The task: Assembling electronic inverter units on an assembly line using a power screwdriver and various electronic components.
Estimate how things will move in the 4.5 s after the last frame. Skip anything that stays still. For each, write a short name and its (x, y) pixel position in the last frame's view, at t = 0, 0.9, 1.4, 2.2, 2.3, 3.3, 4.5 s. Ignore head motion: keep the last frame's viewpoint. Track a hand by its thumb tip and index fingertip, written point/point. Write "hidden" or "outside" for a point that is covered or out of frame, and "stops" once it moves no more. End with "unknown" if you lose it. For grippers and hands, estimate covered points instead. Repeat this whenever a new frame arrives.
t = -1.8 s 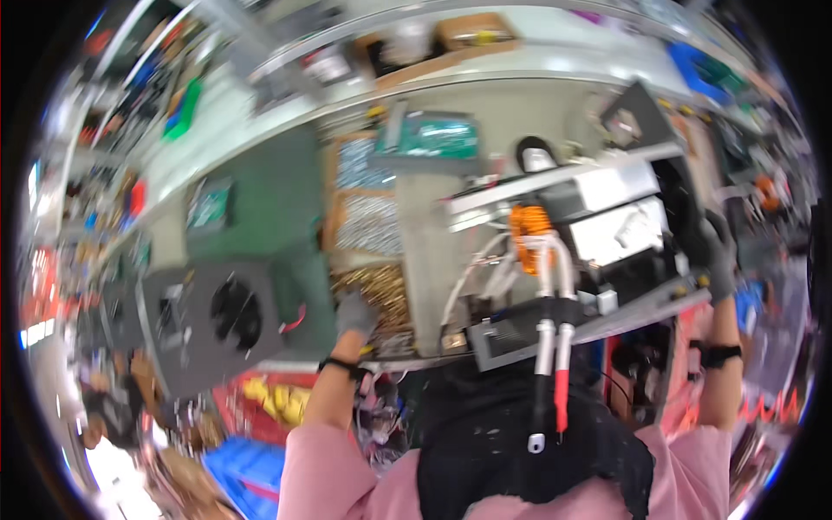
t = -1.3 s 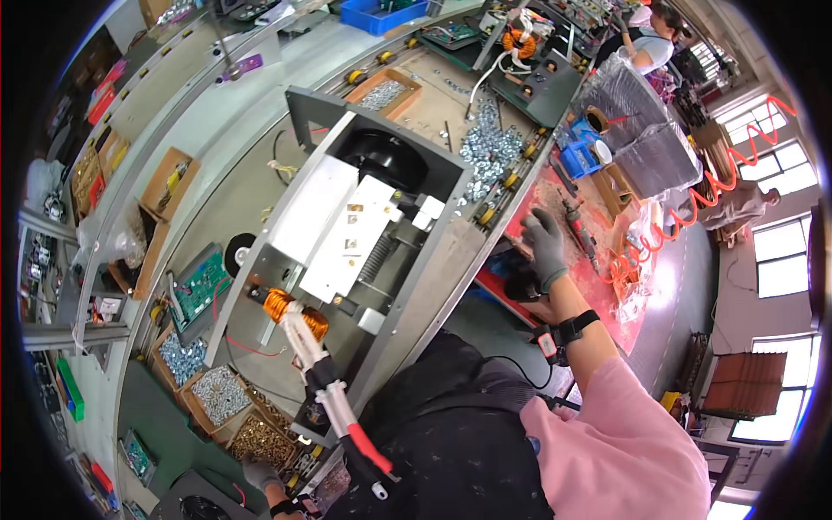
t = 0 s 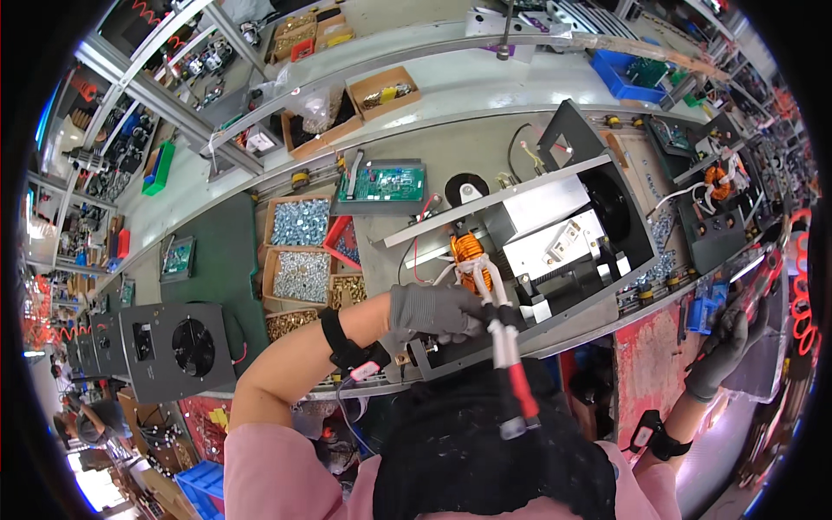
red pneumatic screwdriver: (751, 299) (667, 250) (653, 285) (678, 264) (679, 263) (613, 215) (584, 233)
thick cable with red sleeve: (520, 383) (505, 150) stops
thick cable with black sleeve: (503, 387) (419, 175) stops
thin red wire: (416, 257) (416, 257) (416, 257) hidden hidden (505, 266) (501, 270)
left hand: (472, 327)/(474, 328) (503, 257)/(509, 279) (498, 260)/(505, 282) (419, 266)/(415, 261) (419, 266)/(415, 260) (493, 281)/(491, 292) (492, 292)/(487, 292)
right hand: (746, 313)/(760, 295) (663, 275)/(653, 209) (627, 321)/(626, 254) (680, 280)/(681, 236) (683, 281)/(683, 238) (592, 219)/(586, 190) (528, 246)/(536, 227)

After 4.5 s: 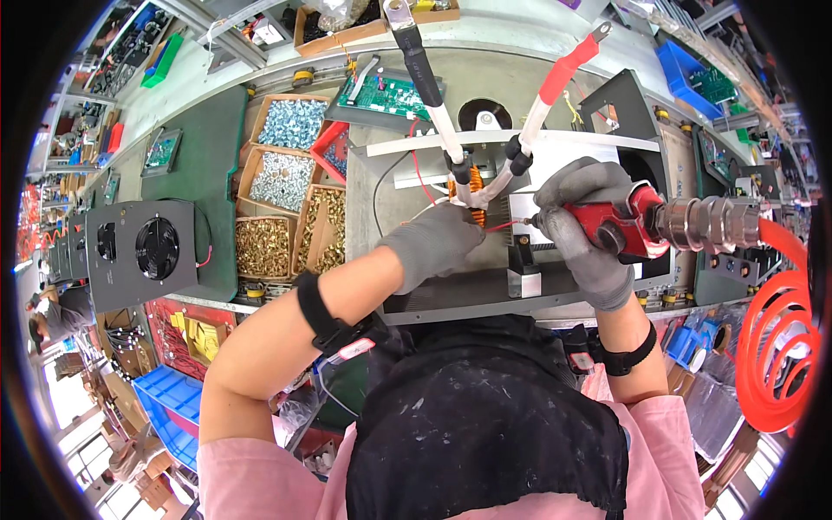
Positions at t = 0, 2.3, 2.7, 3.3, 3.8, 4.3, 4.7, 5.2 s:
red pneumatic screwdriver: (624, 224) hidden (291, 461) (749, 375) (739, 240) (724, 232) (709, 215) (701, 217)
small green circuit board: hidden hidden (174, 424) (554, 316) (601, 261) (603, 265) (607, 260) (606, 246)
left hand: (483, 248)/(476, 246) (206, 429)/(208, 426) (166, 416)/(156, 404) (567, 297)/(557, 279) (598, 229)/(589, 226) (598, 234)/(589, 231) (602, 241)/(596, 233) (612, 260)/(592, 251)

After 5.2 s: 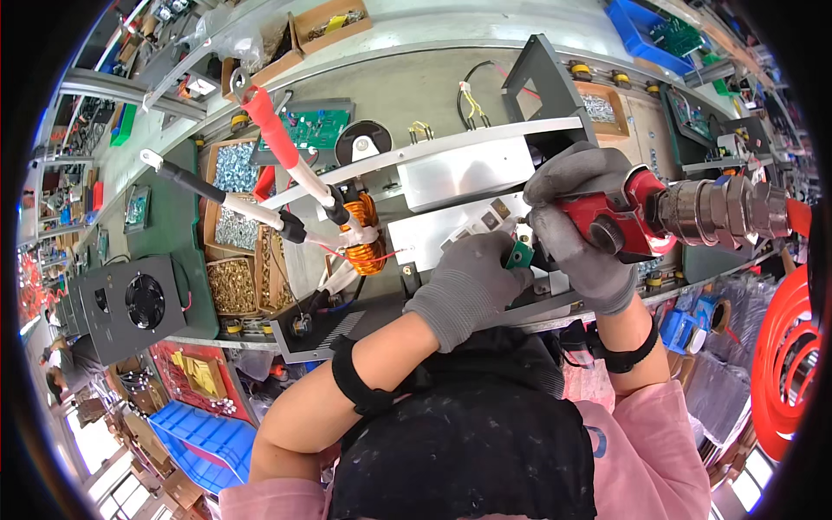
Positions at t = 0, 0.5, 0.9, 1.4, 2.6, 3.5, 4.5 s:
red pneumatic screwdriver: (618, 216) (613, 229) (617, 223) (627, 225) (632, 227) (638, 215) (640, 424)
small green circuit board: (520, 256) (512, 254) (518, 273) (489, 255) (490, 233) stops
left hand: (525, 273)/(509, 262) (517, 273)/(498, 255) (510, 280)/(512, 262) (480, 254)/(481, 248) (429, 291)/(434, 265) (299, 282)/(299, 279) (436, 285)/(455, 283)
right hand: (542, 211)/(552, 188) (536, 221)/(547, 196) (535, 208)/(554, 191) (548, 210)/(563, 186) (589, 215)/(600, 166) (608, 192)/(628, 160) (645, 457)/(697, 367)

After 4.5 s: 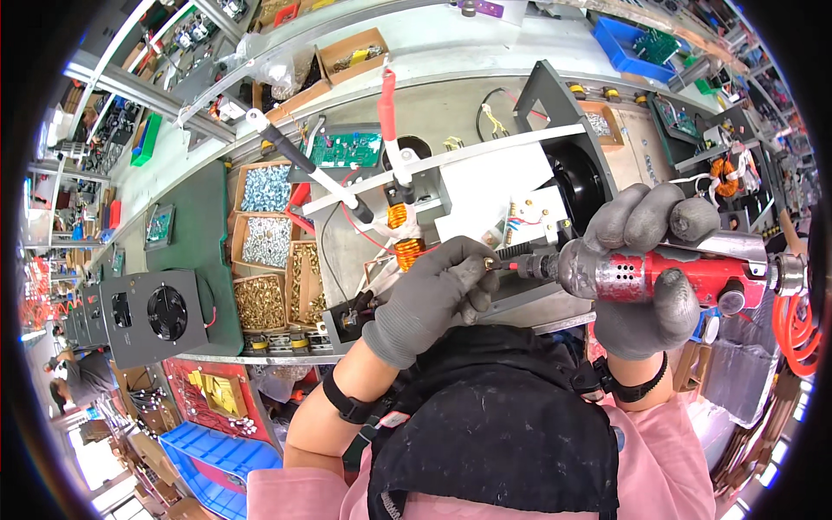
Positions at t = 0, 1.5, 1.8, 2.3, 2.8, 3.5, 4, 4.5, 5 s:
red pneumatic screwdriver: (663, 276) (713, 230) (683, 210) (648, 195) (633, 205) (616, 202) (617, 186) (667, 220) (634, 247)
thick cable with red sleeve: (387, 120) (408, 96) (391, 97) (481, 205) (496, 211) hidden hidden hidden (513, 199)
left hand: (480, 256)/(492, 260) (424, 116)/(411, 100) (390, 114)/(412, 122) (467, 205)/(464, 206) (485, 214)/(478, 223) (506, 207)/(505, 197) (509, 200)/(504, 203) (500, 163)/(514, 162) (494, 223)/(484, 199)
right hand: (677, 299)/(683, 224) (736, 237)/(732, 184) (679, 215)/(689, 173) (648, 195)/(653, 160) (631, 212)/(641, 179) (589, 199)/(618, 164) (582, 167)/(602, 141) (703, 240)/(713, 162) (633, 287)/(677, 168)

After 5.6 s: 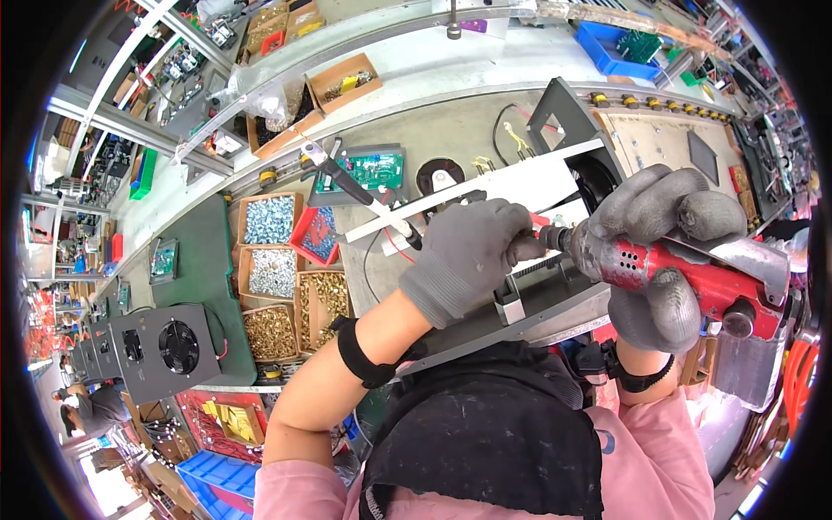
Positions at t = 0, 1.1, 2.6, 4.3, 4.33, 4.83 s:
red pneumatic screwdriver: (676, 273) (700, 248) (675, 227) (640, 247) (639, 246) (625, 229)
thick cable with black sleeve: (351, 188) (353, 170) (531, 226) (530, 234) stops
left hand: (538, 247)/(519, 226) (376, 182)/(368, 176) (509, 223)/(507, 216) (504, 224)/(509, 225) (504, 225)/(508, 225) (509, 222)/(507, 218)
right hand: (659, 290)/(691, 191) (701, 272)/(725, 196) (690, 227)/(696, 183) (615, 250)/(639, 212) (614, 249)/(637, 210) (579, 225)/(592, 185)

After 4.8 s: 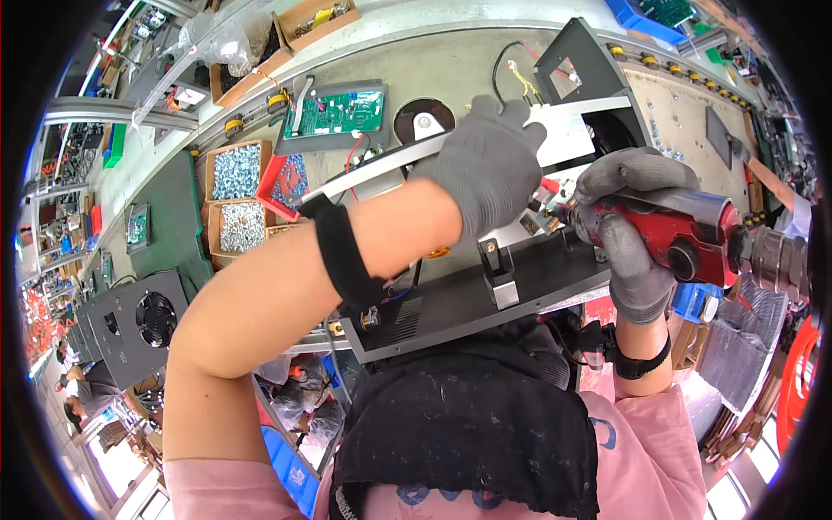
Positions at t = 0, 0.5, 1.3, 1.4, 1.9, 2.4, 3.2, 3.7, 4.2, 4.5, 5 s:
red pneumatic screwdriver: (663, 238) (675, 236) (676, 234) (679, 228) (678, 233) (676, 229) (685, 198) (690, 186) (732, 222) (746, 284) (704, 357)
thick cable with black sleeve: (533, 205) (529, 206) (529, 191) (534, 188) (539, 193) (541, 196) (540, 195) (544, 196) (547, 200) hidden hidden
left hand: (505, 183)/(503, 178) (519, 197)/(530, 170) (505, 183)/(551, 127) (508, 182)/(553, 129) (518, 188)/(544, 146) (525, 195)/(545, 155) (524, 196)/(538, 157) (530, 196)/(555, 158) (537, 202)/(554, 170) (571, 197)/(583, 159) (322, 165)/(318, 162)
right hand: (602, 217)/(629, 166) (620, 217)/(651, 167) (614, 214)/(645, 172) (621, 212)/(654, 165) (617, 208)/(649, 183) (614, 219)/(644, 189) (647, 193)/(673, 157) (638, 168)/(656, 141) (743, 237)/(751, 169) (775, 311)/(780, 246) (743, 393)/(764, 330)

